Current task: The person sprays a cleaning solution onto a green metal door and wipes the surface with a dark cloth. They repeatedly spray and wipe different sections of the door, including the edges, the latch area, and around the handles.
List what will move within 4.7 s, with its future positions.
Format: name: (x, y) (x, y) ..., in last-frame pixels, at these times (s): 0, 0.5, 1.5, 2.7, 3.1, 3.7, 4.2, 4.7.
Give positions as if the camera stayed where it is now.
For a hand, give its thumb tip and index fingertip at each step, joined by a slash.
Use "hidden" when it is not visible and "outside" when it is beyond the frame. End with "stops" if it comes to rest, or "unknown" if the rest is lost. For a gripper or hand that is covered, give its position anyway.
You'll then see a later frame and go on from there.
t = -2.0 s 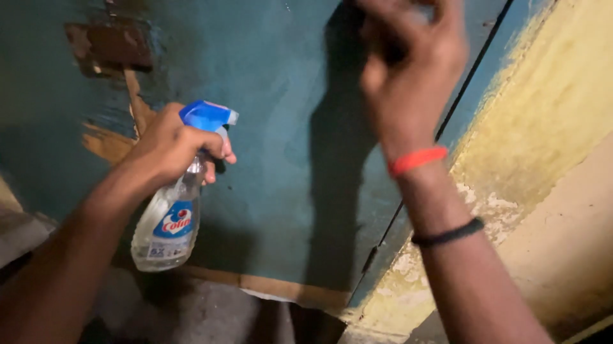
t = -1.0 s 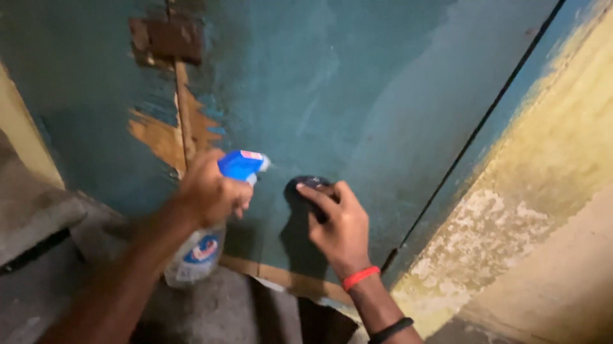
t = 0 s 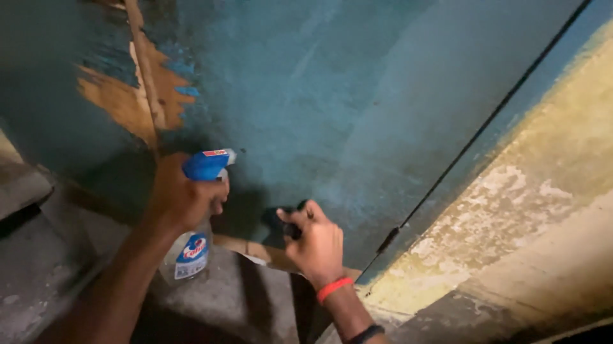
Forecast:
clear spray bottle with blue trigger head: (195, 232) (202, 211) (186, 200) (191, 94) outside hidden hidden hidden
dark cloth: (292, 220) (278, 207) (261, 139) (388, 92) (405, 98) outside outside outside
left hand: (223, 185)/(225, 188) (234, 171)/(231, 174) (212, 152)/(216, 157) (230, 36)/(250, 35) outside unknown
right hand: (285, 228)/(277, 205) (277, 215)/(265, 191) (260, 159)/(258, 135) (404, 123)/(398, 87) (413, 115)/(403, 76) outside outside outside

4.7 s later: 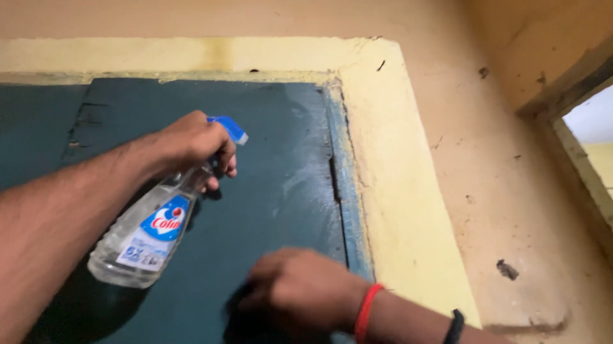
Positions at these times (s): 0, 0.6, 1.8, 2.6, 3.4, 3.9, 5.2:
clear spray bottle with blue trigger head: (168, 203) (173, 176) (116, 218) (119, 225) (116, 227) (112, 228) (193, 161)
dark cloth: (247, 301) (314, 196) (306, 175) (193, 272) (251, 178) (218, 219) (315, 147)
left hand: (226, 157)/(228, 167) (230, 128)/(224, 144) (170, 162)/(172, 174) (160, 178)/(171, 183) (161, 178)/(170, 183) (163, 177)/(166, 185) (236, 115)/(239, 119)
right hand: (266, 307)/(236, 308) (333, 213)/(315, 188) (325, 176)/(308, 166) (236, 294)/(194, 289) (270, 202)/(248, 189) (242, 241)/(222, 218) (315, 170)/(311, 144)

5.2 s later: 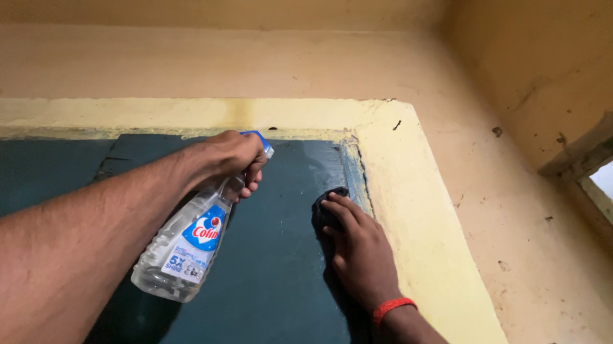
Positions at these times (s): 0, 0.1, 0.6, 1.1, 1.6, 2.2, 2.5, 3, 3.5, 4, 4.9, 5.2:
clear spray bottle with blue trigger head: (203, 218) (199, 226) (192, 254) (191, 255) (169, 297) hidden hidden hidden hidden hidden hidden hidden
dark cloth: (330, 206) (331, 208) (327, 172) (313, 171) (294, 265) outside outside hidden hidden hidden hidden hidden
left hand: (252, 172)/(255, 176) (247, 180)/(248, 184) (232, 197)/(238, 205) (231, 196)/(238, 202) (223, 230)/(223, 245) outside unknown
right hand: (331, 231)/(327, 204) (328, 231)/(325, 206) (328, 173)/(323, 168) (319, 165)/(314, 162) (301, 281)/(289, 257) outside outside unknown

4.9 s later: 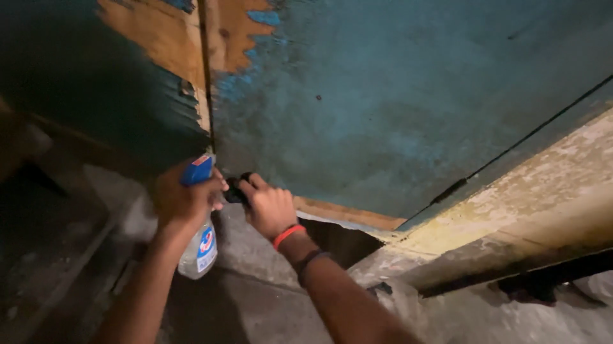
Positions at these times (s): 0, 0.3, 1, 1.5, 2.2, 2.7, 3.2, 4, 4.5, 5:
clear spray bottle with blue trigger head: (201, 227) (221, 219) (202, 216) (222, 195) (204, 180) (187, 180) (209, 168) (232, 240) (189, 233) (186, 105)
dark cloth: (239, 189) (343, 216) (261, 172) (355, 191) (327, 132) (266, 191) (332, 139) (385, 250) (342, 159) outside
left hand: (219, 178)/(217, 172) (239, 176)/(238, 175) (235, 166)/(233, 170) (235, 196)/(222, 180) (201, 188)/(197, 177) (187, 191)/(179, 190) (217, 171)/(210, 173) (257, 192)/(255, 202) (207, 191)/(213, 188) (200, 77)/(193, 20)
right hand: (252, 203)/(241, 186) (342, 232)/(337, 208) (264, 186)/(263, 166) (359, 198)/(362, 180) (329, 140)/(329, 115) (276, 209)/(262, 205) (328, 150)/(324, 121) (388, 251)/(385, 237) (330, 182)/(324, 155) outside

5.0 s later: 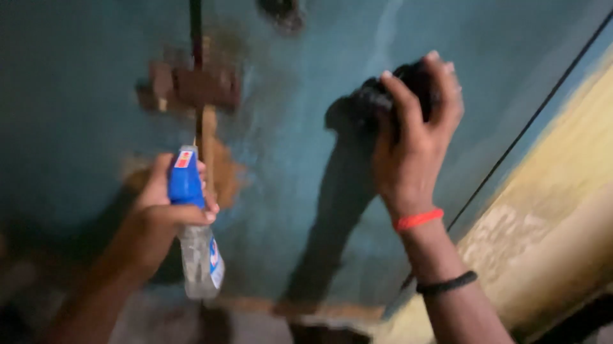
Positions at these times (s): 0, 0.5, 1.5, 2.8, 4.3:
clear spray bottle with blue trigger head: (196, 229) outside outside outside outside
dark cloth: (400, 94) outside outside hidden hidden
left hand: (209, 209)/(203, 171) outside unknown
right hand: (393, 120)/(379, 93) outside unknown

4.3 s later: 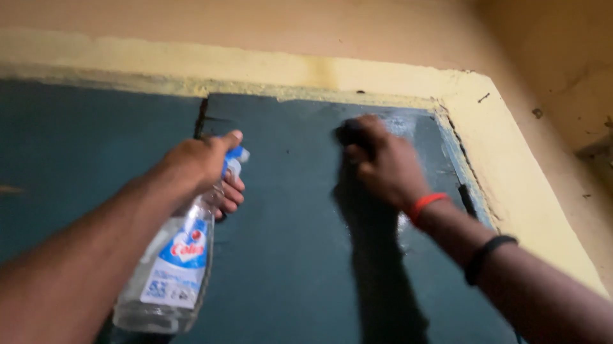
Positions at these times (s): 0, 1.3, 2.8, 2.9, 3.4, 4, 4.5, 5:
clear spray bottle with blue trigger head: (187, 237) (178, 235) (177, 252) (169, 254) (182, 219) (173, 231) (207, 287) (205, 293)
dark cloth: (354, 137) (267, 214) (366, 177) (364, 176) (359, 175) (356, 174) (326, 240) (289, 219)
left hand: (238, 135)/(237, 184) (235, 136)/(235, 184) (232, 142)/(231, 189) (228, 132)/(232, 185) (244, 121)/(229, 161) (257, 149)/(238, 184) (249, 181)/(255, 212) (251, 185)/(252, 211)
right hand: (355, 148)/(354, 116) (294, 245)/(275, 228) (372, 207)/(362, 189) (374, 207)/(362, 189) (370, 209)/(359, 189) (369, 209)/(356, 189) (326, 268)/(321, 233) (293, 237)/(283, 222)

